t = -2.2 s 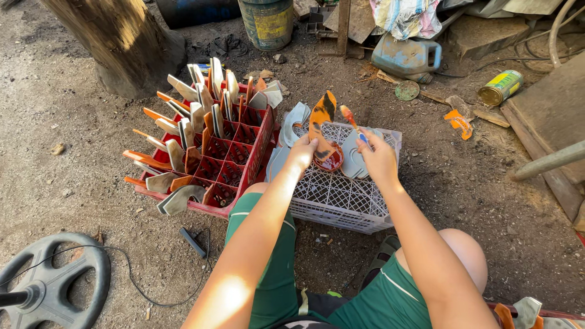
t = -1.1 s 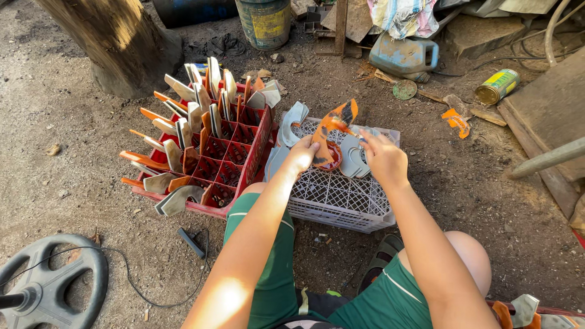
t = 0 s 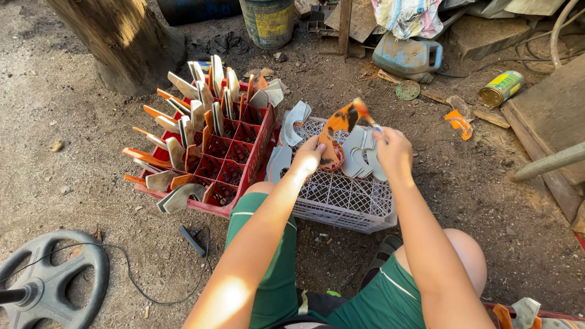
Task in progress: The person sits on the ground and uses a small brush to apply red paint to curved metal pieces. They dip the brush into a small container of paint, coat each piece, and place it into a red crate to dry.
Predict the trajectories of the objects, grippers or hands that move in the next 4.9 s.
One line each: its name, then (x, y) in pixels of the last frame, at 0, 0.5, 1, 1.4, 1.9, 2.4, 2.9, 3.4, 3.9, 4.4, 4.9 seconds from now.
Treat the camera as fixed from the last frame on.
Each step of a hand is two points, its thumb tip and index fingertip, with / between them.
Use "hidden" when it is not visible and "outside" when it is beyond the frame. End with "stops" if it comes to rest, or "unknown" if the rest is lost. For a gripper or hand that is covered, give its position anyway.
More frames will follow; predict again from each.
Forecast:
orange-painted curved metal piece with dark patches: (334, 130) (325, 124) (350, 132) (357, 150) (330, 129) (323, 129) (317, 123) (320, 124) (335, 132) (336, 134) (338, 147)
small brush with blue and white handle: (371, 122) (358, 130) (389, 112) (380, 115) (346, 158) (353, 146) (350, 157) (371, 131) (355, 144) (358, 141) (360, 147)
left hand: (324, 144)/(328, 139) (328, 135)/(330, 130) (338, 168)/(329, 120) (329, 157)/(341, 142) (311, 147)/(311, 142) (305, 146)/(306, 140) (302, 142)/(303, 136) (303, 143)/(305, 138) (314, 154)/(317, 143) (313, 153)/(320, 139) (311, 154)/(322, 147)
right hand: (376, 132)/(380, 129) (341, 146)/(344, 154) (382, 130)/(381, 135) (373, 132)/(372, 140) (349, 162)/(353, 159) (361, 154)/(363, 148) (358, 164)/(359, 160) (382, 141)/(385, 135) (358, 152)/(361, 147) (361, 154)/(363, 149) (369, 152)/(371, 147)

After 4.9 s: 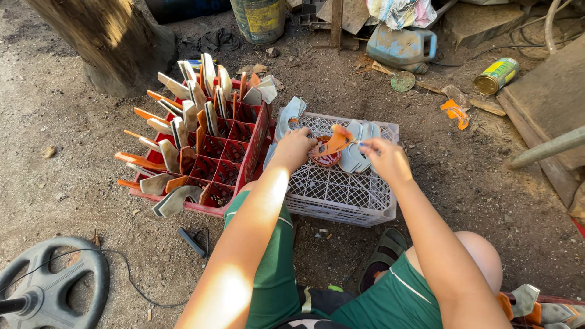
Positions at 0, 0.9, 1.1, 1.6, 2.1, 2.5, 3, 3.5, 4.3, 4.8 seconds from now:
orange-painted curved metal piece with dark patches: (334, 143) (333, 136) (332, 135) (314, 126) (324, 130) (322, 129) (315, 121) (319, 123) (322, 129) (317, 126)
small brush with blue and white handle: (356, 142) (374, 127) (344, 148) (365, 117) (357, 127) (346, 133) (363, 120) (358, 126) (369, 116) (371, 117)
left hand: (306, 151)/(318, 142) (305, 154)/(313, 141) (305, 156)/(313, 143) (309, 122)/(323, 128) (312, 126)/(330, 131) (312, 126)/(329, 130) (303, 120)/(324, 122) (306, 122)/(328, 126) (309, 126)/(332, 133) (303, 120)/(326, 125)
right hand: (365, 147)/(367, 141) (377, 137)/(382, 132) (358, 156)/(359, 150) (368, 132)/(368, 127) (357, 136)/(359, 130) (355, 138)/(356, 131) (363, 131)/(365, 125) (367, 134)/(368, 126) (372, 126)/(372, 119) (376, 127)/(377, 119)

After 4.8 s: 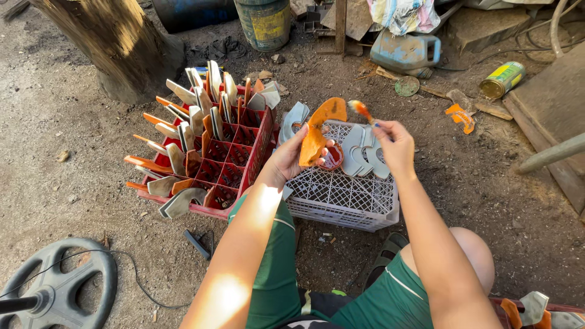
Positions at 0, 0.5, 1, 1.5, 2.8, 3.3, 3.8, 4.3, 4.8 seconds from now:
orange-painted curved metal piece with dark patches: (317, 129) (308, 120) (302, 124) (281, 125) (197, 111) (215, 118) (203, 124) (213, 127) (215, 118)
small brush with blue and white handle: (371, 120) (352, 144) (333, 158) (338, 164) stops
left hand: (304, 123)/(327, 127) (300, 123)/(316, 125) (298, 124)/(307, 123) (279, 120)/(284, 120) (314, 145)/(299, 138) (307, 128)/(307, 122) (308, 128)/(312, 124) (315, 129)/(319, 124) (325, 133)/(329, 128)
right hand: (376, 129)/(377, 122) (360, 151)/(359, 148) (342, 163)/(340, 153) (321, 137)/(323, 129) (203, 93)/(204, 93) (213, 116)/(224, 105) (211, 120)/(211, 105) (213, 119)/(221, 112) (213, 103)/(219, 101)

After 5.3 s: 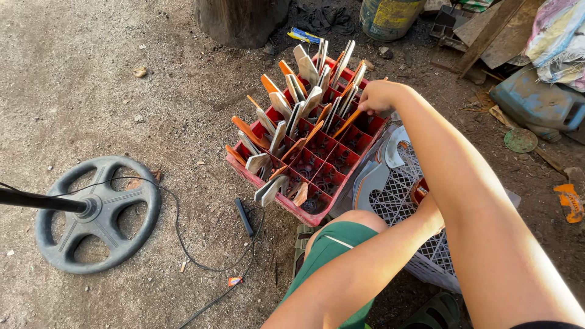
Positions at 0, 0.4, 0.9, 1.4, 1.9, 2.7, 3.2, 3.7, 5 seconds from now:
orange-painted curved metal piece with dark patches: (348, 122) (353, 112) (354, 118) (346, 128) (359, 118) (366, 134) stops
light grey curved metal piece: hidden hidden hidden hidden hidden hidden (404, 208) (428, 220) (464, 214)
plain orange C-shaped metal piece: hidden hidden hidden hidden hidden hidden hidden (445, 234) (482, 275)
left hand: (458, 187)/(465, 191) (469, 191)/(467, 181) (463, 204)/(465, 195) (468, 199)/(467, 190) (470, 221)/(465, 200) (400, 157)/(384, 139) (408, 162)/(390, 141) (430, 227)/(427, 232) (455, 202)/(441, 186)
right hand: (359, 109)/(361, 108) (366, 86)/(371, 93) (361, 97)/(364, 96) (342, 123)/(359, 118) (366, 106)/(376, 90) (364, 215)/(389, 214) (411, 223)/(403, 220) (441, 252)/(433, 251) (467, 275)/(499, 231)

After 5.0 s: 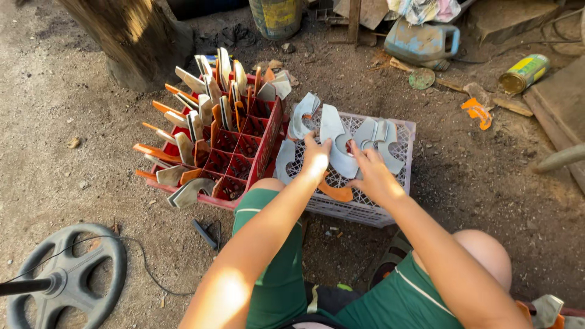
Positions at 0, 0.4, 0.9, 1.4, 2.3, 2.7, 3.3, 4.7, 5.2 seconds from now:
small brush with blue and white handle: (365, 158) (365, 158) (365, 158) (359, 156) (350, 151) (352, 149) (353, 149) (368, 145) (372, 148)
light grey curved metal piece: (335, 142) (377, 131) (382, 140) (382, 143) (335, 118) (335, 119) (335, 122) (332, 119) (330, 119)
left hand: (330, 136)/(320, 128) (358, 145)/(361, 123) (373, 174)/(370, 140) (365, 177)/(366, 149) (332, 149)/(325, 129) (333, 150)/(325, 130) (332, 151)/(324, 135) (325, 147)/(324, 129) (322, 146)/(318, 135)
right hand: (347, 186)/(353, 142) (387, 119)/(373, 123) (413, 113)/(383, 120) (419, 107)/(391, 124) (358, 160)/(358, 154) (354, 154)/(359, 152) (351, 155)/(363, 148) (375, 154)/(381, 150) (383, 155)/(388, 152)

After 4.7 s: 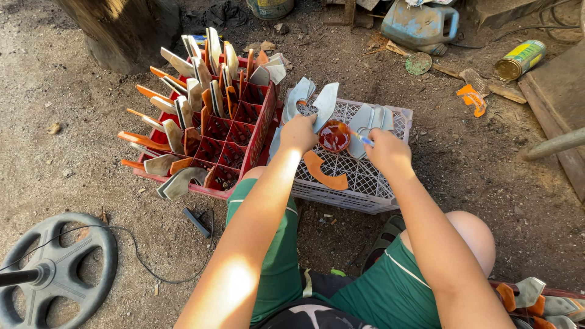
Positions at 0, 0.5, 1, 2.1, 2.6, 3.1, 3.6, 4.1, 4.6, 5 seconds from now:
small brush with blue and white handle: (359, 136) (363, 140) (358, 130) (352, 137) (370, 141) (366, 123) (360, 117) (347, 131) (355, 115) (374, 111)
light grey curved metal piece: (323, 110) (321, 109) (315, 105) (314, 105) (316, 106) (315, 104) (322, 105) (330, 108) (338, 112) (338, 109)
left hand: (316, 139)/(315, 120) (313, 138)/(309, 127) (309, 134)/(305, 123) (308, 134)/(307, 120) (309, 133)/(308, 119) (307, 132)/(307, 115) (306, 131)/(312, 114) (309, 129)/(314, 117) stops
right hand: (367, 146)/(372, 141) (375, 147)/(380, 144) (366, 140)/(371, 135) (359, 142)/(360, 149) (375, 144)/(381, 148) (374, 131)/(381, 124) (366, 134)/(372, 119) (357, 135)/(360, 129) (359, 131)/(362, 123) (377, 123)/(381, 115)

